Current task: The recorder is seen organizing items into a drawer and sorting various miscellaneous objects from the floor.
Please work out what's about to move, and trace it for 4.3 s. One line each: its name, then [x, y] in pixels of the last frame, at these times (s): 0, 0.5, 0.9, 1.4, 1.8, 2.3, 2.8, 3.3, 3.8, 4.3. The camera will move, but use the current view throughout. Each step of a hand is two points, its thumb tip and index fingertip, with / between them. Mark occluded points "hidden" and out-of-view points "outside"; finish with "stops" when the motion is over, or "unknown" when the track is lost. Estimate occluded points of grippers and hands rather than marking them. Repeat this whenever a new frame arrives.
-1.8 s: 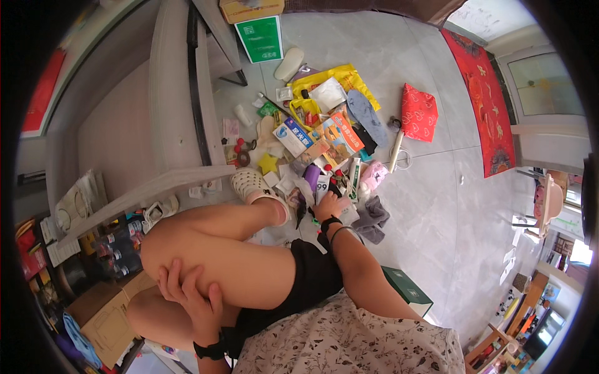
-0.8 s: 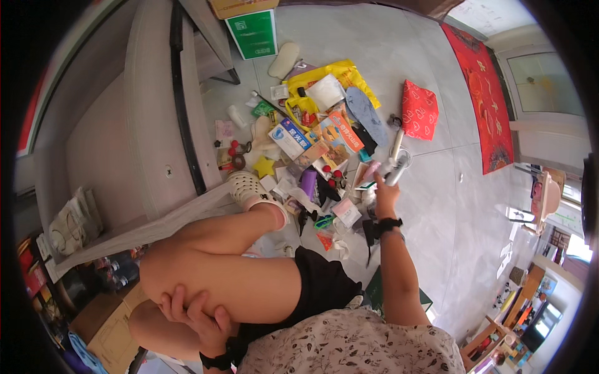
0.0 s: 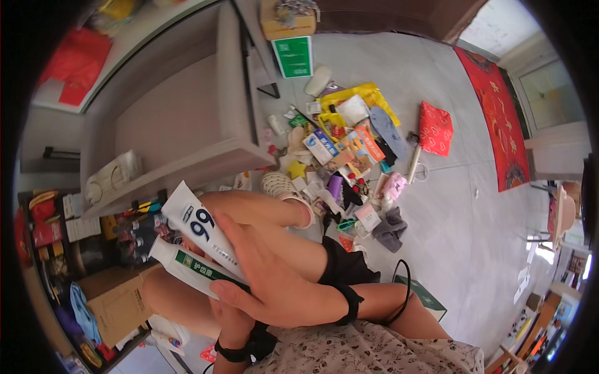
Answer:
pair of white toothpaste tubes (99 and green label): [202, 249] [158, 285] [145, 234] [121, 135] [119, 154] [126, 149] stops
long gray and orange box: [340, 160] [340, 160] hidden hidden hidden hidden [339, 162] [341, 190] [222, 48] [121, 131]
left hand: [212, 290]/[221, 244] [150, 335]/[150, 279] [151, 309]/[135, 232] [134, 189]/[132, 186] [137, 194]/[133, 190] [120, 193]/[126, 187] [152, 227]/[152, 214] [217, 237]/[214, 228] [149, 185]/[142, 173] [170, 185]/[164, 175]
right hand: [217, 294]/[219, 225] [187, 326]/[154, 275] [164, 285]/[136, 221] [136, 139]/[116, 131] [123, 157]/[120, 151] [136, 67]/[146, 51] [349, 166]/[343, 151] [359, 193]/[360, 195] [260, 39]/[273, 35] [126, 129]/[141, 122]

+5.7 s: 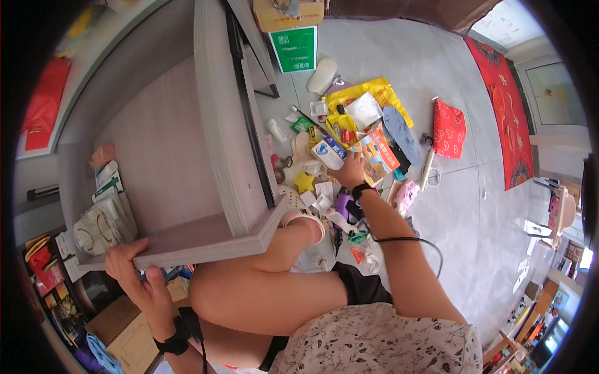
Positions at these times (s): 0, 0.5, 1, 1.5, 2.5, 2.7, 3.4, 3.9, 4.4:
blue and white box: [330, 153] [375, 199] [384, 198] stops
small white ring box: [308, 198] [308, 198] [308, 198] [306, 196] [343, 205] [347, 207] [277, 347] outside outside
purple balloon pump: [343, 206] [343, 206] [340, 208] [341, 217] [342, 237] stops
left hand: [153, 264]/[141, 245] [148, 264]/[137, 242] [149, 264]/[138, 242] [149, 267]/[138, 247] [147, 260]/[135, 239] [143, 257]/[133, 238] [307, 355]/[239, 319] outside/[217, 349] [255, 373]/[209, 373]
right hand: [329, 173]/[348, 154] [364, 212]/[384, 199] [337, 222]/[334, 208] [304, 197]/[304, 176] [349, 186]/[331, 188] [358, 180]/[331, 184] [306, 277]/[265, 307] [242, 372]/[225, 346] outside/[215, 349]

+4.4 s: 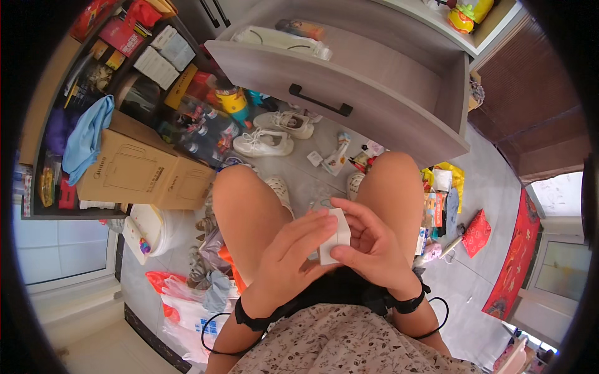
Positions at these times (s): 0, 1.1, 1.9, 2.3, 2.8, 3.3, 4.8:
small white ring box: [334, 237] [327, 246] [327, 241] [326, 216] [305, 227] [333, 221] [415, 80]
left hand: [341, 264]/[329, 217] [319, 291]/[289, 226] [320, 272]/[303, 232] [290, 225]/[327, 223] [279, 225]/[312, 221] [325, 231]/[312, 193] [406, 86]/[379, 40]
right hand: [336, 256]/[333, 207] [349, 269]/[349, 201] [340, 260]/[343, 198] [311, 248]/[339, 178] [308, 242]/[315, 205] [340, 248]/[355, 193] [411, 211]/[409, 188]

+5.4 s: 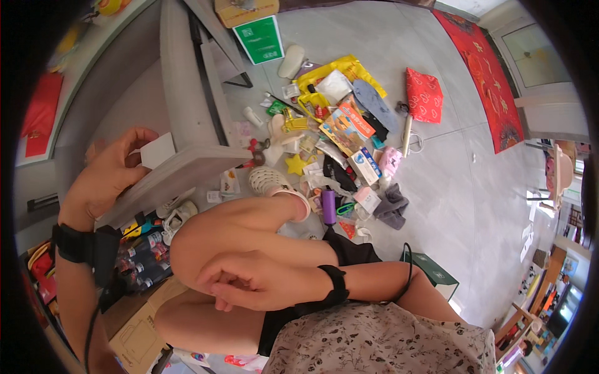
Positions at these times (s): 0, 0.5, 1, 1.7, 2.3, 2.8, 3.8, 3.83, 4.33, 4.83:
blue and white box: [365, 166] [365, 166] [365, 166] [365, 166] [365, 166] [365, 166] [365, 166] [365, 166] [362, 159] [344, 187]
small white ring box: [157, 151] hidden hidden hidden [188, 158] [188, 158] hidden hidden hidden hidden
pair of white and blue tubes: hidden [385, 185] [379, 191] [371, 200] [267, 239] [57, 201] hidden hidden hidden hidden
left hand: [148, 175]/[156, 143] [149, 176]/[159, 149] [138, 302]/[133, 283] [173, 303]/[168, 291] [224, 327]/[197, 325] [66, 216]/[53, 196] [91, 203]/[88, 176] [106, 224]/[100, 194] [265, 293]/[239, 256] [267, 284]/[238, 255]
right hand: [219, 294]/[203, 286] [374, 191]/[381, 178] [350, 194]/[364, 190] [369, 207]/[375, 197] [394, 242]/[340, 189] [203, 286]/[178, 275] [195, 264]/[179, 256] [203, 255]/[186, 247] [357, 175]/[377, 159] [336, 205]/[353, 185]

